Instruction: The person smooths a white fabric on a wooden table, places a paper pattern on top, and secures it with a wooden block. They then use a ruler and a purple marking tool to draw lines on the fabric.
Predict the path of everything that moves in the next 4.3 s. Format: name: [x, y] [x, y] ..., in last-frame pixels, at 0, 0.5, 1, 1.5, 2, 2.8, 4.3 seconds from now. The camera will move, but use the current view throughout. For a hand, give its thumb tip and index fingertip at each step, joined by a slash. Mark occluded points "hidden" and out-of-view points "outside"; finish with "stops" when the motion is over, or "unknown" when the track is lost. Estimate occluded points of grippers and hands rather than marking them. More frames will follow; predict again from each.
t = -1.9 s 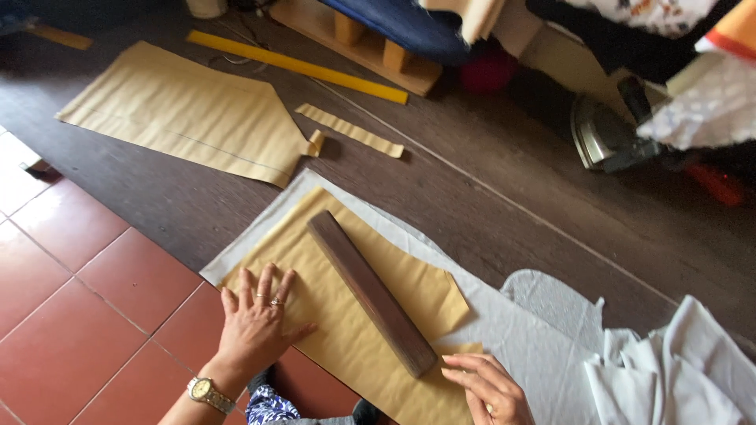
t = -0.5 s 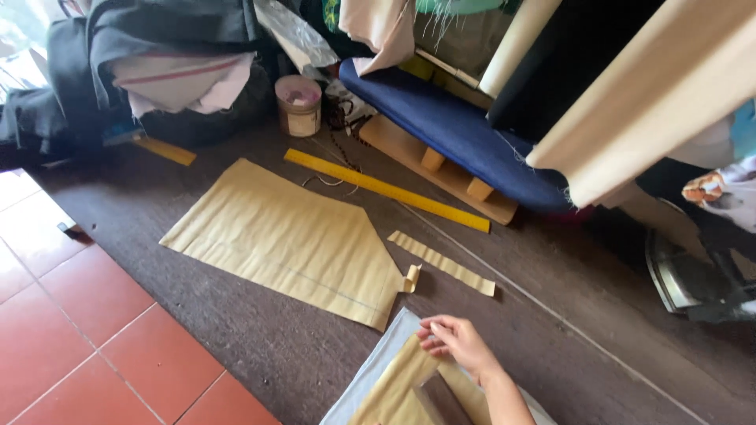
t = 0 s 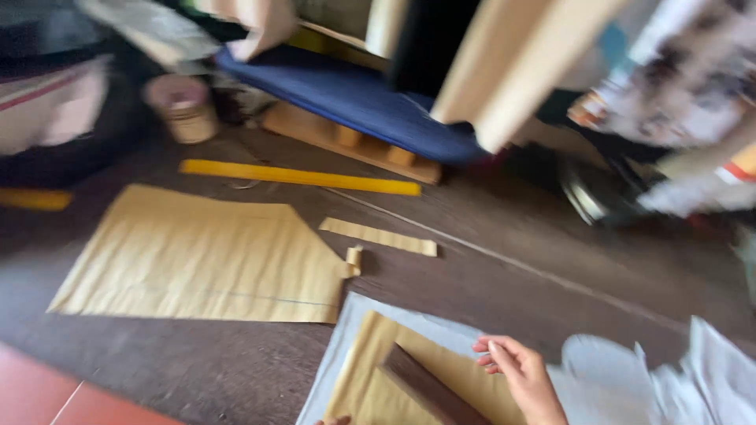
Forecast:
round container with perforated lid: [183, 109] [183, 109] [183, 109] [183, 109] [192, 101] [214, 263] [214, 264]
right hand: [493, 344]/[478, 343] outside [469, 396]/[455, 385] unknown

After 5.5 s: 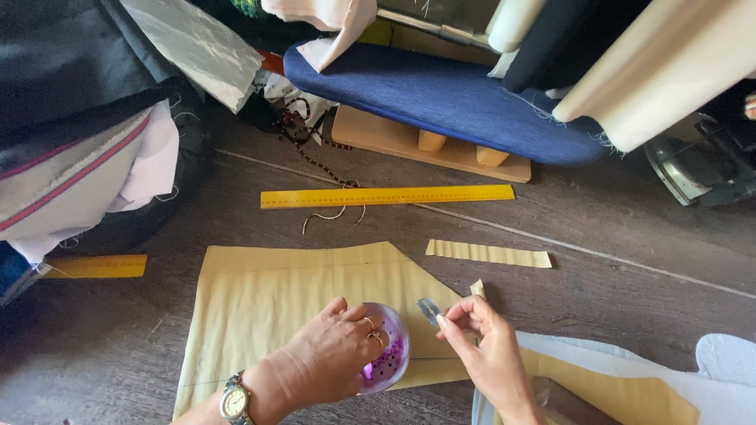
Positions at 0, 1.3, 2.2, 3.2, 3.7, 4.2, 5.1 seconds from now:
purple tailor's chalk: [370, 369] [360, 344] [361, 336] [365, 357] [358, 335] stops
small metal razor blade: [430, 311] [385, 330] [391, 334] [388, 331] [390, 324] [377, 329] [370, 329]
left hand: [372, 379]/[381, 341] [350, 345]/[355, 344] [348, 341]/[353, 338] [342, 360]/[357, 357] [349, 346]/[351, 342] [360, 346]/[361, 345] [355, 333]/[356, 333]
right hand: [441, 321]/[449, 327] [390, 336]/[392, 339] [400, 340]/[402, 345] [390, 343]/[391, 346] [396, 338]/[396, 341] [384, 338]/[380, 335] [380, 335]/[379, 334]

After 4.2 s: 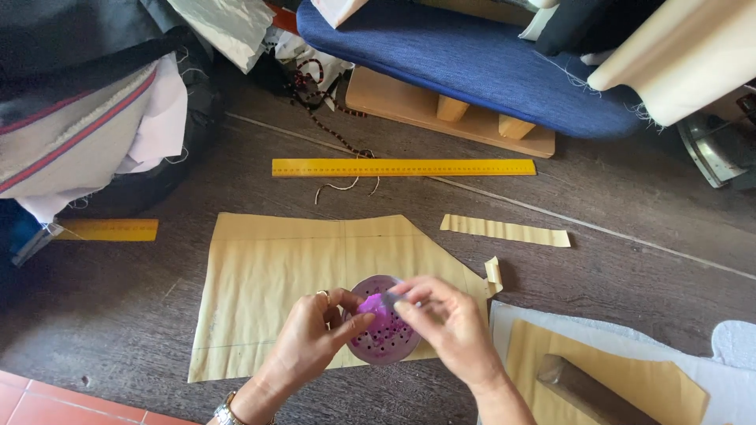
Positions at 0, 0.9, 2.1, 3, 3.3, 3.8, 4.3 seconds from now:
small metal razor blade: [391, 301] [384, 301] [390, 304] [387, 316] [384, 297] [381, 297] [385, 315]
left hand: [373, 317]/[373, 317] [368, 305]/[368, 304] stops
right hand: [398, 310]/[394, 307] [394, 307]/[393, 306] [393, 312]/[392, 312] [393, 325]/[390, 323] [394, 301]/[394, 303] [391, 303]/[391, 303] [391, 321]/[389, 324]

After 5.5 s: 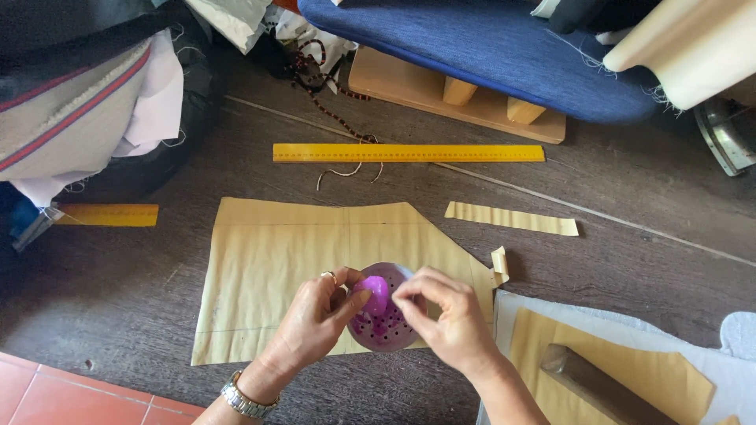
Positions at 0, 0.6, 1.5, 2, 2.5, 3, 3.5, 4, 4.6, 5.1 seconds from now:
small metal razor blade: [390, 295] [386, 311] [384, 306] [384, 290] [388, 290] [386, 282] [386, 282] [389, 299] [385, 309] [383, 304]
right hand: [396, 305]/[394, 304] [396, 319]/[393, 320] [394, 311]/[392, 312] [392, 295]/[393, 298] [393, 295]/[394, 298] [396, 288]/[395, 290] [396, 289]/[397, 287] [394, 307]/[393, 310] [393, 316]/[394, 318] [392, 308]/[391, 309]

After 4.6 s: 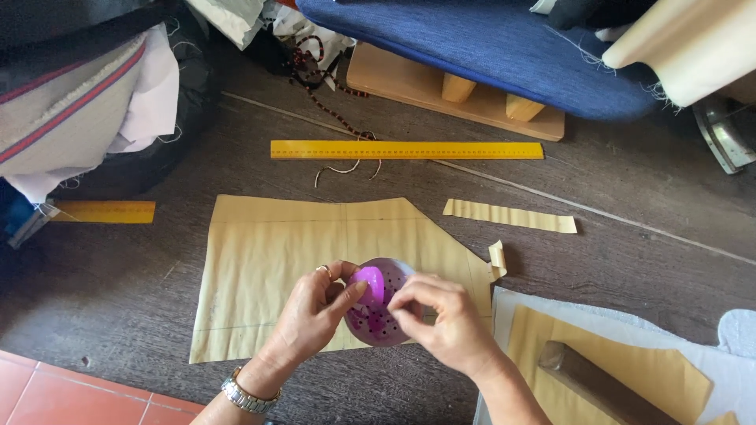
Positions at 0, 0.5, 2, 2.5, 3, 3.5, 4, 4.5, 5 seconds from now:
purple tailor's chalk: [369, 283] [370, 284] [369, 285] [372, 288] [373, 301] [381, 302] [377, 311] [376, 299] [371, 297]
small metal razor blade: [384, 306] [382, 300] [385, 307] [385, 304] [416, 288] [412, 283] [413, 283] [412, 292] [374, 327]
left hand: [366, 283]/[364, 290] [368, 284]/[364, 292] [366, 284]/[365, 292] [368, 288]/[369, 291] [363, 314]/[379, 284] [372, 302]/[384, 297] [375, 317]/[386, 301] [375, 300]/[382, 293] [369, 293]/[369, 299]
right hand: [392, 313]/[393, 315] [391, 305]/[390, 306] [394, 311]/[393, 313] [393, 308]/[393, 310] [425, 298]/[427, 299] [419, 297]/[413, 278] [424, 292]/[409, 295] [422, 305]/[418, 320] [386, 332]/[387, 345]

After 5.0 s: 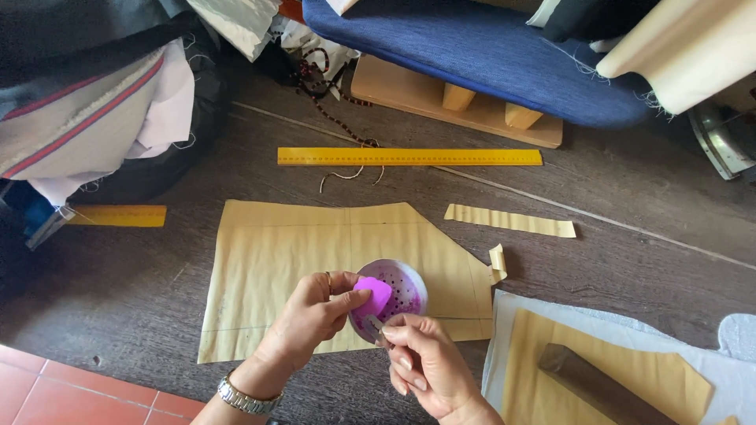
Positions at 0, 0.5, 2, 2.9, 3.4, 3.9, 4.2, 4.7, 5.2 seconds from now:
small metal razor blade: [374, 325] [377, 325] [379, 326] [382, 320] [400, 310] [404, 299] [372, 331] [376, 324] [390, 310]
left hand: [370, 291]/[370, 298] [373, 298]/[371, 309] [370, 303]/[378, 309] [371, 301]/[376, 309] [371, 301]/[374, 310] [372, 301]/[371, 310] [374, 297]/[368, 312] [376, 296]/[377, 309] [375, 299]/[364, 315]
right hand: [386, 330]/[387, 342] [389, 331]/[390, 342] [390, 326]/[387, 340] [394, 322]/[392, 337] [410, 310]/[409, 312] [420, 303]/[414, 303] [386, 335]/[385, 348] [389, 329]/[386, 344] [404, 314]/[404, 319]

